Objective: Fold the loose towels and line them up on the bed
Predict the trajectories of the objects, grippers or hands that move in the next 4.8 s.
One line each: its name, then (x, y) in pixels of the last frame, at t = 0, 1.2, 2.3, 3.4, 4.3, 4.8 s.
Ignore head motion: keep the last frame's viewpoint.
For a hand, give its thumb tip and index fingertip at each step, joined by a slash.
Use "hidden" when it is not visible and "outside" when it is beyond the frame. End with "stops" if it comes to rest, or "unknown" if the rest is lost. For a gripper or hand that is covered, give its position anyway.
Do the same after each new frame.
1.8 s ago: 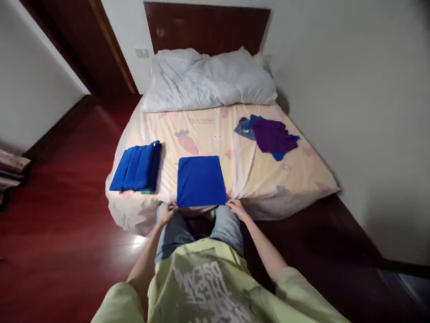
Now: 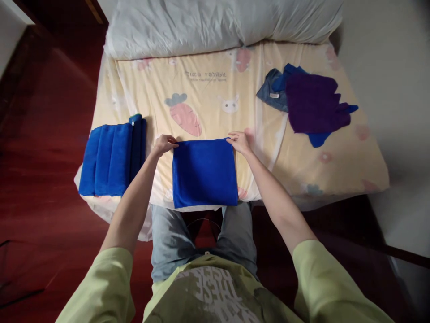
blue square towel: (205, 173) (203, 154) (202, 153) (202, 156) stops
left hand: (179, 146)/(176, 142) (185, 126)/(184, 121) (183, 193)/(186, 182) (172, 181)/(173, 182) (175, 182)/(172, 187) (176, 183)/(173, 188)
right hand: (224, 139)/(227, 136) (218, 124)/(219, 116) (231, 188)/(224, 178) (237, 176)/(237, 177) stops

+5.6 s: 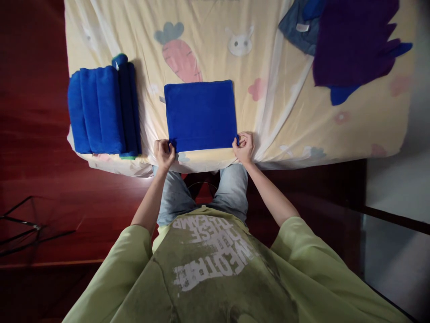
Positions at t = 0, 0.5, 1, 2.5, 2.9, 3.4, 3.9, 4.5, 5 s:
left hand: (172, 144)/(169, 143) (175, 147)/(177, 145) (180, 153)/(177, 143) (168, 141)/(168, 142) (167, 141)/(168, 142) (168, 141)/(168, 140) (168, 141)/(169, 142) (170, 142)/(170, 142) (179, 150)/(176, 139)
right hand: (236, 139)/(238, 136) (235, 143)/(230, 141) (235, 146)/(231, 138) (237, 138)/(236, 144) (236, 137)/(237, 144) (236, 137)/(237, 145) (235, 137)/(236, 143) (234, 137)/(233, 139) (234, 142)/(232, 135)

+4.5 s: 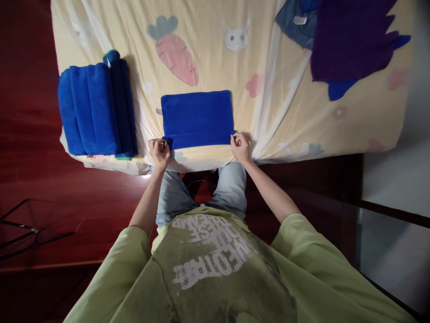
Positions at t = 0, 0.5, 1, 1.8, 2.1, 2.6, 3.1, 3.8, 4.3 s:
left hand: (167, 141)/(166, 142) (176, 149)/(173, 139) (172, 146)/(171, 138) (167, 143)/(169, 138) (166, 140)/(165, 138) stops
right hand: (232, 135)/(231, 137) (231, 140)/(230, 133) (233, 147)/(230, 132) (235, 140)/(231, 134) (236, 137)/(233, 134) stops

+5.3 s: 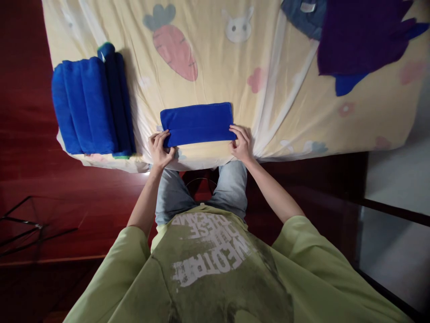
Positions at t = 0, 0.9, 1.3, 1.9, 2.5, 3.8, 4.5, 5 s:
blue square towel: (198, 124) (200, 130) (199, 129) (198, 128) (197, 133) (107, 125) (81, 123) (63, 111)
left hand: (175, 146)/(171, 134) (168, 142)/(166, 139) (163, 126)/(163, 132) (164, 129)/(161, 128) (168, 141)/(174, 134) (90, 182)/(92, 171) (78, 163)/(77, 149) (159, 169)/(168, 160)
right hand: (232, 141)/(227, 129) (234, 138)/(232, 132) (233, 123)/(234, 129) (229, 124)/(235, 126) (227, 134)/(222, 129) (100, 72)/(96, 71) (67, 80)/(55, 79) (217, 105)/(218, 86)

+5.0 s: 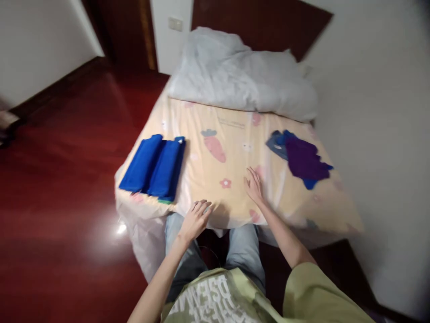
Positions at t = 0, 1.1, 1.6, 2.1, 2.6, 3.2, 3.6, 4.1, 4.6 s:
purple towel: (306, 160) (306, 160) (306, 160) (306, 167) (305, 178) (312, 196) (275, 208) (259, 212) (258, 224)
left hand: (205, 214)/(214, 207) (261, 205)/(263, 199) (260, 207)/(262, 201) (262, 210)/(263, 203) (262, 211)/(262, 205) (276, 227)/(272, 209) (246, 229)/(238, 228) (234, 234)/(224, 232) (253, 296)/(267, 278)
right hand: (246, 178)/(245, 168) (282, 197)/(283, 192) (296, 172)/(298, 171) unknown

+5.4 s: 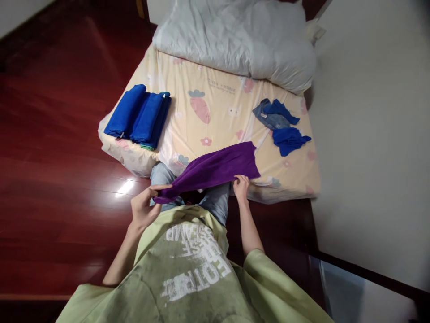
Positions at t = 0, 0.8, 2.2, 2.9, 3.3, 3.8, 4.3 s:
purple towel: (212, 170) (214, 154) (178, 151) (226, 145) (241, 149) (233, 156) (253, 101)
left hand: (164, 198)/(156, 202) (148, 118)/(142, 117) (117, 65)/(117, 78) (133, 52)/(129, 64) (145, 64)/(138, 73) (153, 66)/(147, 73) outside/(147, 2)
right hand: (237, 182)/(233, 176) (307, 156)/(305, 153) (236, 167)/(230, 163) (330, 163)/(330, 163) (350, 168)/(345, 170) (341, 163)/(339, 164) (371, 120)/(362, 117)

